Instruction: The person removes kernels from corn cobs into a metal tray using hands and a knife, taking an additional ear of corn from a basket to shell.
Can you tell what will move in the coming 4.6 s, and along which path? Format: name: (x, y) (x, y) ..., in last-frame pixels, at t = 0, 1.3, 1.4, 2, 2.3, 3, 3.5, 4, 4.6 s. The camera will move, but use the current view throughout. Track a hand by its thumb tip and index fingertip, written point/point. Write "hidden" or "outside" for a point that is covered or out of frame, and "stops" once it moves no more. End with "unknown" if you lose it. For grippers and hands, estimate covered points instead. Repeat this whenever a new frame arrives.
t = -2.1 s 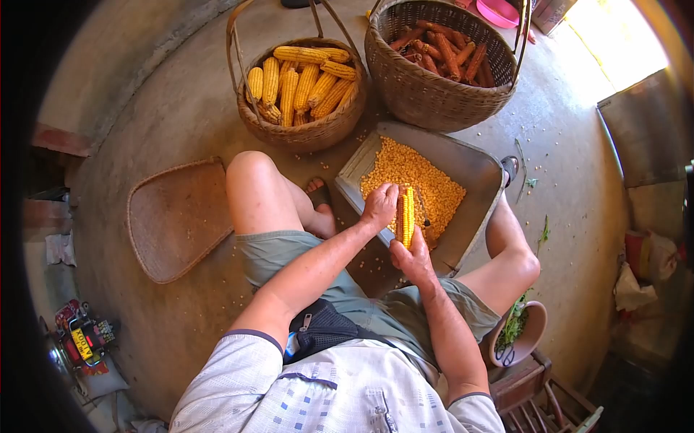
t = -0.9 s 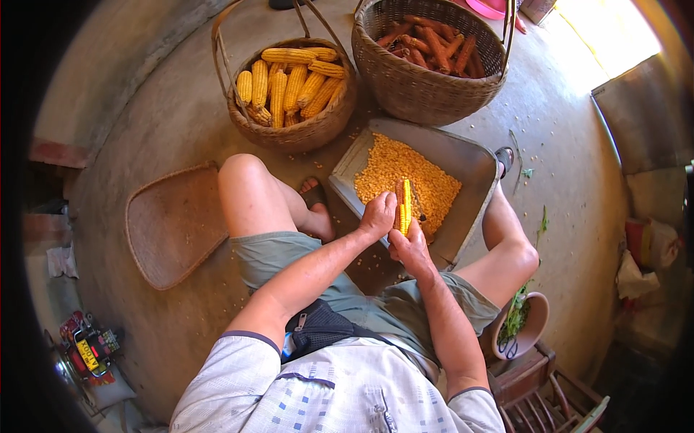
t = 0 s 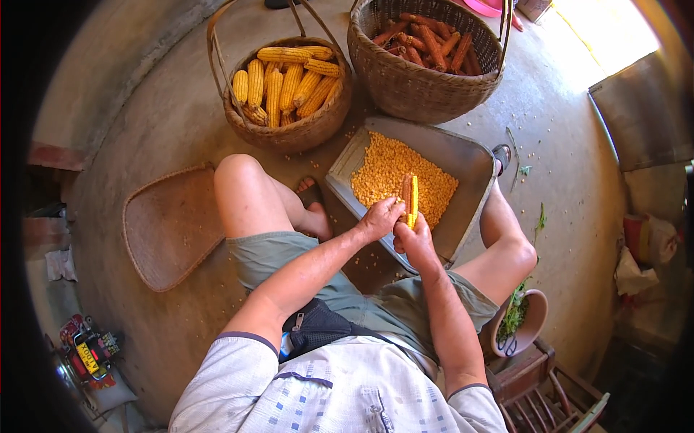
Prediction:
partly shelled corn cob with reddish core: (410, 201) (422, 219) (426, 218) (425, 220) (423, 217) (415, 215) (410, 211) (408, 207) (412, 211)
left hand: (404, 206)/(401, 213) (417, 215)/(415, 227) (421, 223)/(411, 227) (409, 210)/(408, 223) (413, 209)/(401, 190) (413, 232)/(407, 221) (405, 229)/(397, 218) (406, 229)/(402, 223) (410, 237)/(405, 236)
right hand: (397, 225)/(400, 216) (431, 196)/(429, 196) (439, 196)/(437, 198) (439, 200)/(435, 201) (433, 199)/(438, 204) (435, 194)/(431, 206) (424, 194)/(422, 205) (434, 190)/(426, 199) (443, 193)/(433, 203)

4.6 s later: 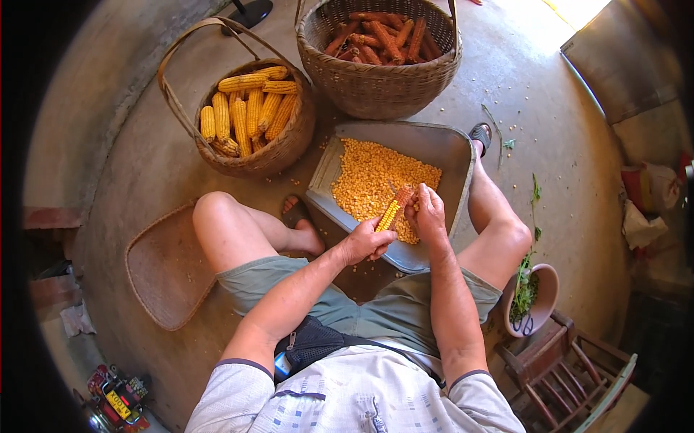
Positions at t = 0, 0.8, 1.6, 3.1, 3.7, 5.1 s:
partly shelled corn cob with reddish core: (393, 212) (393, 208) (386, 203) (387, 194) (381, 191) (422, 213)
left hand: (395, 238)/(390, 238) (391, 236)/(385, 218) (385, 229)/(386, 220) (397, 229)/(390, 206) (387, 227)/(388, 212) (391, 209)/(393, 220)
right hand: (421, 187)/(413, 199) (393, 199)/(401, 209) (398, 194)/(397, 205) (377, 211)/(385, 214) (392, 202)/(397, 193) (444, 186)/(442, 191)

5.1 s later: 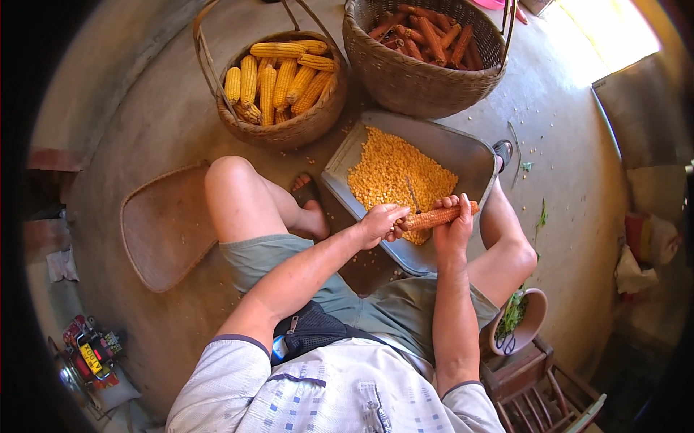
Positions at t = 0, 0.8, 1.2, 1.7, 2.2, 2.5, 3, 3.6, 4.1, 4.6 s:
partly shelled corn cob with reddish core: (436, 218) (473, 63) hidden hidden hidden hidden hidden hidden hidden hidden
full yellow ear of corn: (278, 50) (278, 50) (278, 50) (278, 50) (280, 54) (287, 48) (372, 164) (395, 187) (389, 191) (382, 191)
left hand: (405, 207)/(405, 219) (406, 213)/(396, 207) (390, 178)/(383, 174) (277, 89)/(271, 82) (261, 62)/(269, 44) (266, 69)/(265, 52) (362, 196)/(351, 162) (385, 217)/(373, 176) (379, 213)/(363, 177) (370, 194)/(382, 203)
right hand: (463, 195)/(460, 200) (493, 114)/(510, 93) (412, 216)/(413, 206) (382, 246)/(384, 236) (375, 242)/(377, 232) (376, 241)/(379, 230) (386, 205)/(400, 182) (394, 220)/(393, 220) (488, 188)/(487, 185) (493, 62)/(489, 67)

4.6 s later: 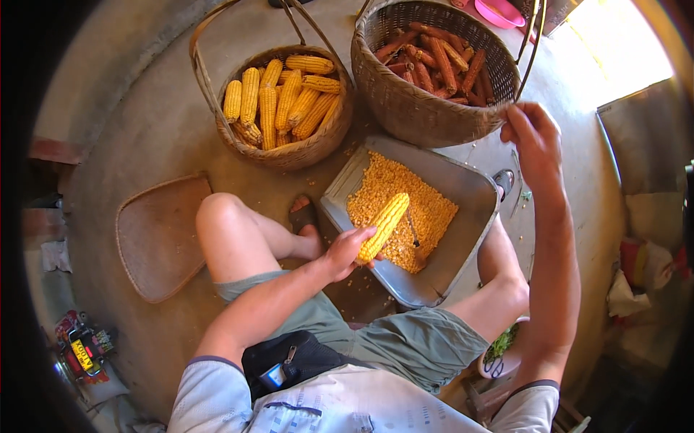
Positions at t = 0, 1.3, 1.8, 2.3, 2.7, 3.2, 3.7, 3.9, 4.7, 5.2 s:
thin knife-like tool with wooden handle: (415, 240) (415, 240) (415, 240) (412, 239) (429, 225) (418, 281) (405, 298) (401, 299) (399, 300) (391, 292)
left hand: (370, 229)/(382, 237) (376, 241)/(380, 248) (365, 234)/(378, 242) (382, 244)/(386, 252) (385, 232)/(392, 245) (388, 232)/(392, 244) (384, 229)/(396, 238) (386, 228)/(397, 239) (388, 229)/(399, 240) (379, 229)/(382, 240)
right hand: (511, 109)/(506, 113) (459, 154)/(457, 148) (402, 248)/(407, 245) (410, 252)/(417, 246) (420, 223)/(424, 228) (414, 296)/(420, 279) (403, 319)/(413, 302) (401, 323)/(411, 303) (397, 325)/(403, 306) (388, 313)/(393, 298)

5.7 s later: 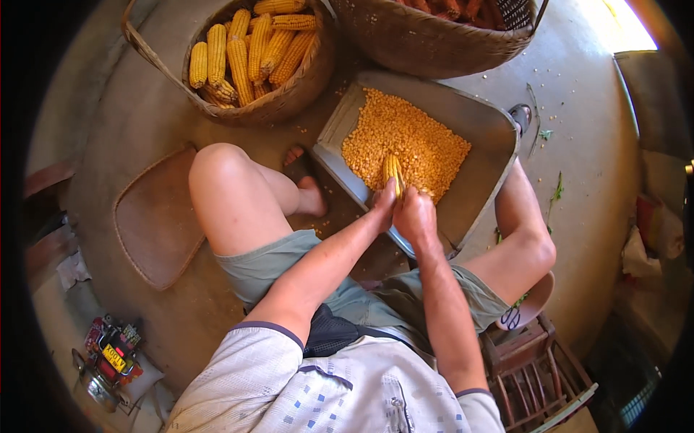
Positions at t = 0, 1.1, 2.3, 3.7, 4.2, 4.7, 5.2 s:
thin knife-like tool with wooden handle: (402, 195) (417, 187) (411, 249) (409, 243) (397, 231) (399, 207) (403, 224)
right hand: (397, 201)/(404, 198) (422, 196)/(427, 188) (418, 271)/(421, 253) (412, 265)/(417, 245) (399, 249)/(402, 234) (390, 212)/(395, 206) (407, 238)/(410, 225)

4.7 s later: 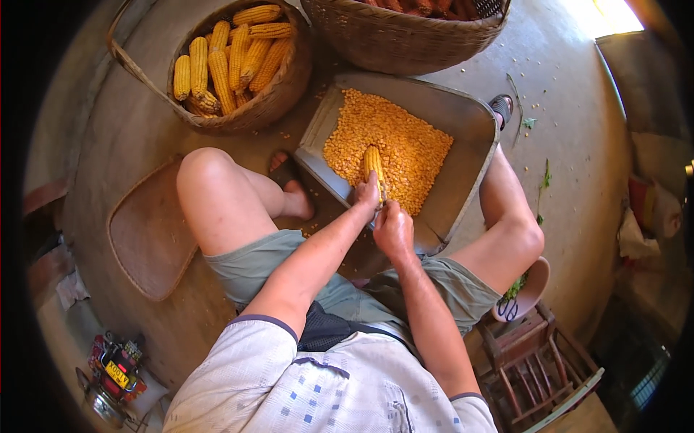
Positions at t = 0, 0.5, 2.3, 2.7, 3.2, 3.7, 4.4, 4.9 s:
thin knife-like tool with wooden handle: (385, 204) (389, 220) (383, 203) (382, 195) (391, 178) (383, 183) (384, 183) (397, 181)
right hand: (377, 209)/(381, 203) (393, 234)/(396, 220) (383, 214)/(387, 206) (377, 207)/(383, 205) (387, 182)/(392, 184) (381, 191)/(385, 188) (386, 190)/(390, 188) (399, 192)/(408, 187)

